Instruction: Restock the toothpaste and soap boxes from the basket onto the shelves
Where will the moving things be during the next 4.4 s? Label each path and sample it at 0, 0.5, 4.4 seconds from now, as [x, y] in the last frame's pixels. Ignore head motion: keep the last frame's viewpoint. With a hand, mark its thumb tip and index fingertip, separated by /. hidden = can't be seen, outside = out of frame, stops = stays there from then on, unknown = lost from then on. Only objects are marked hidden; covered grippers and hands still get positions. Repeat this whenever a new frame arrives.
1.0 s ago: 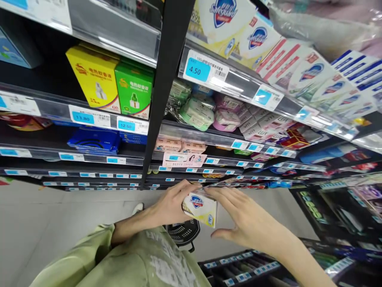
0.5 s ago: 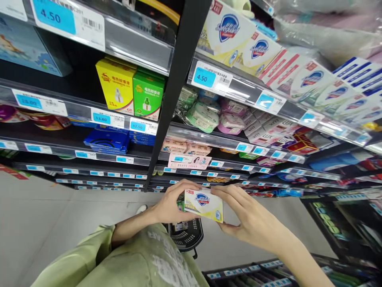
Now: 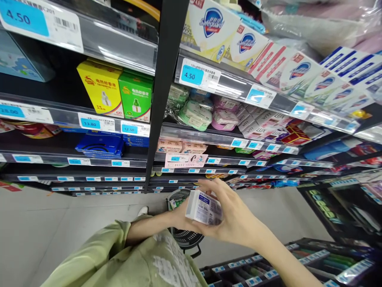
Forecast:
white and yellow Safeguard soap box: [204, 208] [198, 192] hidden
left hand: [210, 236]/[217, 202] [193, 207]/[187, 175] unknown
right hand: [199, 219]/[198, 183] [213, 208]/[209, 179] [200, 234]/[201, 230]

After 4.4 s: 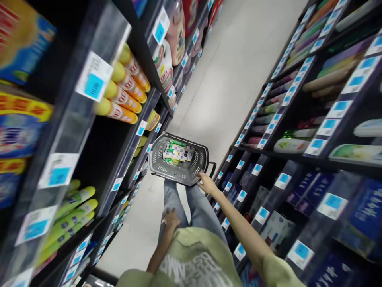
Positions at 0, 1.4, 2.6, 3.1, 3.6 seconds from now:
white and yellow Safeguard soap box: hidden [191, 157] [189, 178] [171, 229] outside
white and yellow Safeguard soap box: hidden hidden [182, 179] [159, 229] [83, 275]
right hand: [198, 182]/[196, 176] [188, 161]/[192, 159] [183, 184]/[183, 174] [158, 249]/[160, 213] outside/[128, 261]

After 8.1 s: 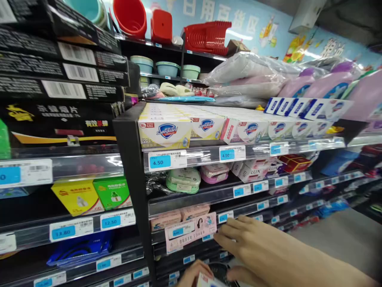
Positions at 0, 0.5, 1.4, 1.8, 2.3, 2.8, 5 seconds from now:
white and yellow Safeguard soap box: [209, 281] [212, 247] [226, 266] [224, 269] [220, 251] [226, 259] [211, 123]
left hand: outside/[218, 280] [213, 266]/[198, 232] [217, 285]/[237, 260] outside/[240, 279] [228, 286]/[219, 246] [226, 270]/[210, 245] [195, 156]/[196, 141]
right hand: [226, 267]/[222, 250] [248, 262]/[223, 225] [207, 240]/[225, 234] [206, 243]/[224, 235] [221, 255]/[216, 229] [242, 259]/[233, 240] [203, 120]/[216, 119]

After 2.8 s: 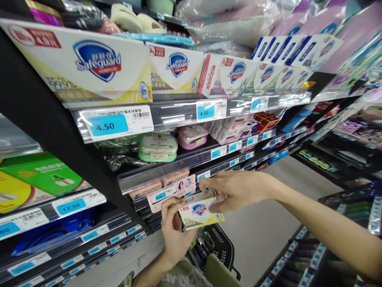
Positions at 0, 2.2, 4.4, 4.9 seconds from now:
white and yellow Safeguard soap box: [201, 212] [178, 56] hidden hidden
left hand: [200, 219]/[187, 204] [160, 115]/[159, 91] outside outside
right hand: [214, 210]/[207, 197] [164, 46]/[187, 52] outside outside

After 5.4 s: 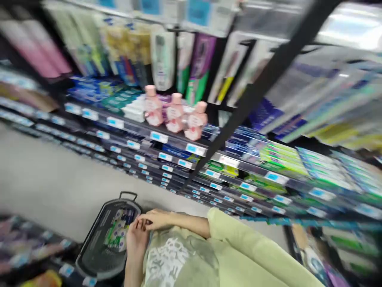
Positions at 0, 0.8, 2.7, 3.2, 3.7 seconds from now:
right hand: [146, 228]/[138, 224] [124, 247]/[120, 248] [131, 237]/[136, 230] unknown

